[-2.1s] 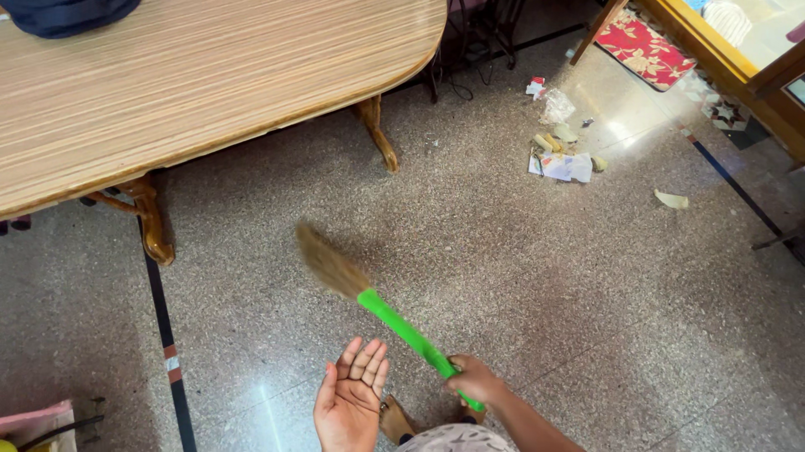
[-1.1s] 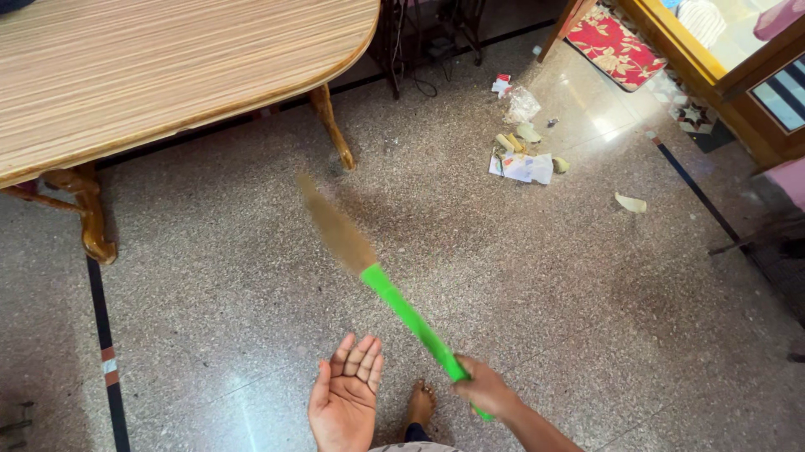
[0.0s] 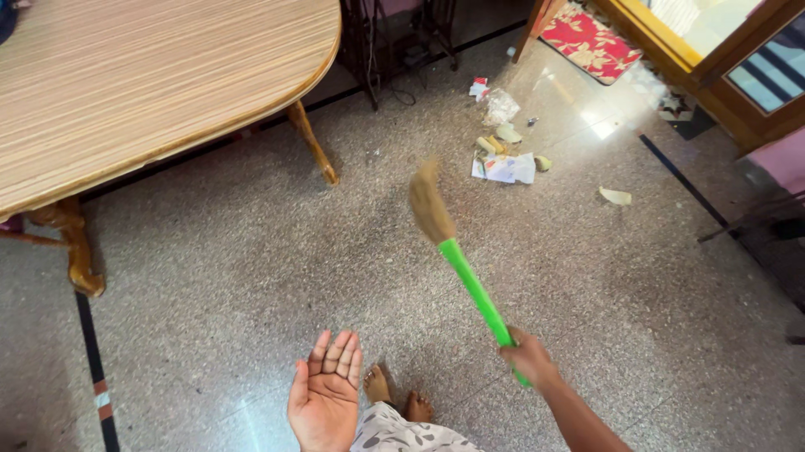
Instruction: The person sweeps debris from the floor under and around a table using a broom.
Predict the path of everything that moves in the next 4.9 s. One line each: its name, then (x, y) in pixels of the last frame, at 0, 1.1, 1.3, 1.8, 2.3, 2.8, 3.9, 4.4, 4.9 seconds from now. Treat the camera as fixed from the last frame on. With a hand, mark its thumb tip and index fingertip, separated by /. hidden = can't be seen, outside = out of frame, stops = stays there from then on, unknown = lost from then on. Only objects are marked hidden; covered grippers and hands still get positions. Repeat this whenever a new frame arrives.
grass broom with green handle: (457, 260) (424, 221) (402, 211) (402, 204) (404, 200) (436, 177) (423, 141) (394, 112) (407, 119)
left hand: (299, 361)/(327, 334) (292, 268)/(319, 249) (291, 262)/(318, 244) (292, 266)/(317, 248) (334, 235)/(357, 217) (369, 214)/(389, 198) (345, 181)/(365, 167) (363, 210)/(380, 202) (398, 179)/(408, 165)
right hand: (499, 352)/(501, 330) (449, 297)/(461, 276) (449, 301)/(458, 275) (441, 270)/(445, 253) (458, 262)/(458, 244) (498, 264)/(496, 247) (509, 180)/(498, 163) (460, 124)/(443, 117) (472, 164)/(468, 152)

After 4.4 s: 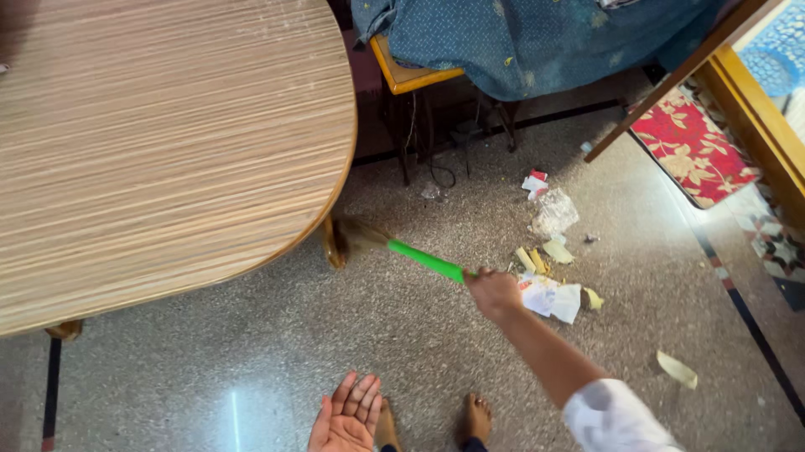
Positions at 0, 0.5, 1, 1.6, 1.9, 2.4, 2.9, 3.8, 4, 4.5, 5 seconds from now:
grass broom with green handle: (402, 249) (422, 249) (413, 230) (385, 210) (381, 199) (356, 155) (377, 165) (359, 184) (361, 178) (366, 167) (363, 171)
left hand: (324, 399)/(353, 381) (376, 373)/(398, 346) (382, 336)/(407, 305) (359, 320)/(385, 294) (362, 313)/(389, 289) (350, 333)/(379, 307) (341, 341)/(369, 313) (344, 342)/(372, 315) (351, 343)/(379, 315) (342, 349)/(369, 318) (336, 359)/(363, 329)
right hand: (484, 288)/(465, 268) (489, 338)/(490, 312) (489, 266)/(473, 253) (428, 295)/(433, 282) (422, 271)/(424, 260) (409, 211)/(398, 193) (393, 234)/(392, 234) (400, 294)/(402, 277) (411, 261)/(410, 257) (387, 269)/(390, 264) (380, 269)/(384, 263)

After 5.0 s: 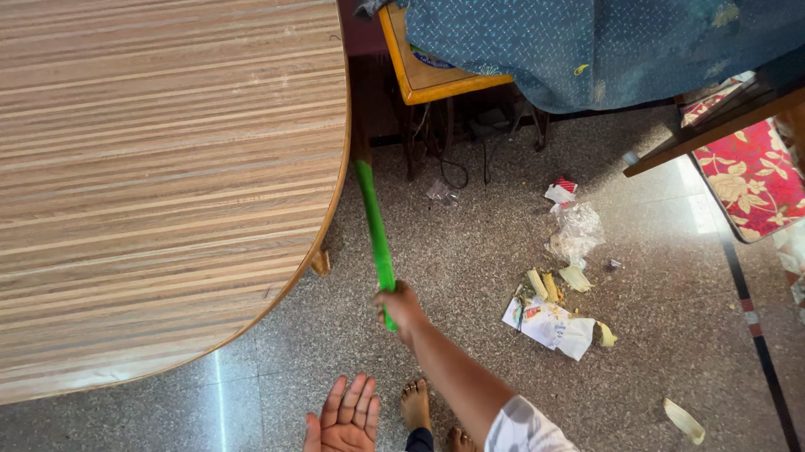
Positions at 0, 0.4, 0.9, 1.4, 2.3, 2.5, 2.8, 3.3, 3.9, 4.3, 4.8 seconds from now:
grass broom with green handle: (366, 178) (354, 201) (398, 222) (368, 242) (372, 261) (414, 261) (404, 296) (451, 317) (408, 350) (490, 365) (440, 371)
left hand: (308, 414)/(343, 381) (316, 421)/(350, 389) (319, 430)/(353, 398) (304, 443)/(338, 412) (294, 447)/(330, 416) outside/(332, 426) outside/(341, 442) outside outside outside outside
right hand: (373, 302)/(379, 290) (367, 335)/(376, 321) (379, 325)/(384, 316) (399, 331)/(401, 323) (403, 357)/(405, 356) (415, 343)/(416, 348) (410, 427)/(412, 424) (455, 403)/(454, 405) outside/(458, 437) outside outside

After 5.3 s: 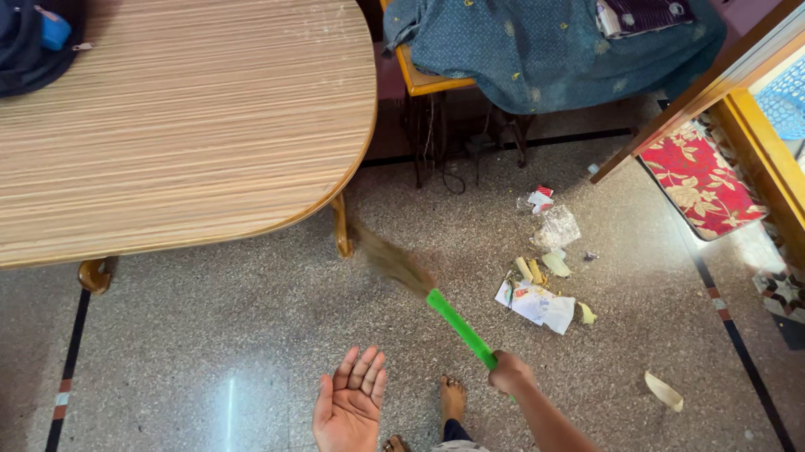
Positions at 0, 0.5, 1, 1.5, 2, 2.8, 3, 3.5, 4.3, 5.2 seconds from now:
grass broom with green handle: (436, 300) (450, 280) (432, 241) (396, 192) (394, 192) (395, 179) (380, 175) (394, 147) (392, 135) (385, 212)
left hand: (322, 376)/(355, 349) (360, 348)/(390, 324) (340, 346)/(369, 321) (338, 355)/(367, 330) (351, 358)/(379, 335) (352, 365)/(379, 341) (349, 370)/(377, 347) (347, 390)/(373, 372) (348, 384)/(375, 356) (319, 407)/(344, 385)
right hand: (493, 378)/(490, 360) (507, 394)/(509, 362) (498, 281)/(487, 266) (435, 241)/(432, 229) (421, 272)/(429, 252) (401, 268)/(412, 253) (415, 245)/(415, 226) (402, 192)/(403, 193) (394, 192)/(391, 194) (374, 297)/(373, 295)

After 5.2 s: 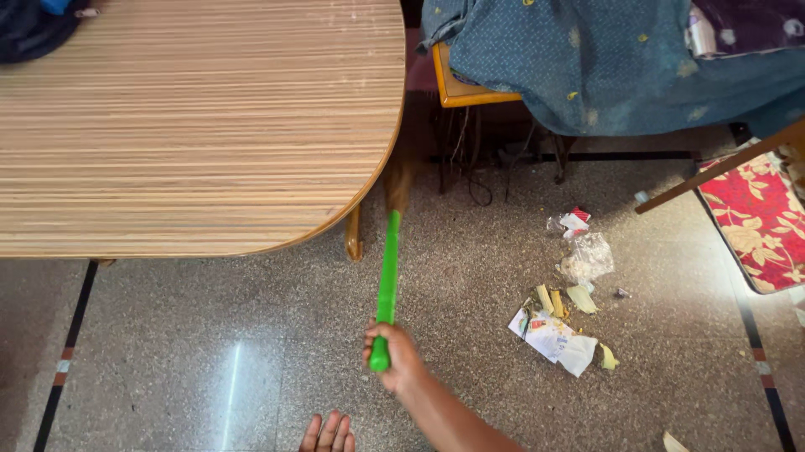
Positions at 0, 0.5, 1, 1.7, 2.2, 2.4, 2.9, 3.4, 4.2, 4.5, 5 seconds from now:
grass broom with green handle: (394, 229) (414, 270) (388, 300) (406, 333) (434, 380) (468, 375) (375, 416) (443, 401) outside outside outside
left hand: (295, 435)/(327, 410) outside/(302, 427) outside outside outside outside outside outside outside outside outside
right hand: (369, 329)/(369, 323) (395, 340)/(392, 337) (400, 401)/(403, 393) outside/(415, 437) outside outside outside outside outside outside outside

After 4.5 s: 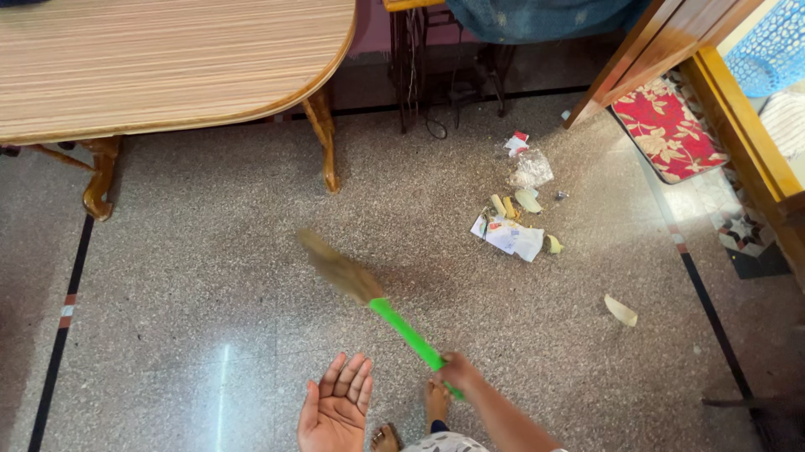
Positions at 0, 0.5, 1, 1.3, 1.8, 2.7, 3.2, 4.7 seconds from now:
grass broom with green handle: (381, 308) (451, 283) (323, 342) (351, 351) (438, 321) (411, 372) (487, 334) (499, 329)
left hand: (309, 385)/(342, 361) (294, 412)/(330, 388) (265, 428)/(305, 402) (260, 436)/(301, 409) (273, 434)/(311, 410) (285, 449)/(324, 423) outside/(369, 444) (375, 451)/(412, 428)
right hand: (438, 382)/(435, 369) (454, 381)/(457, 368) (386, 446)/(388, 412) (400, 432)/(398, 416) (452, 421)/(457, 403) outside/(473, 424) outside/(543, 411) outside

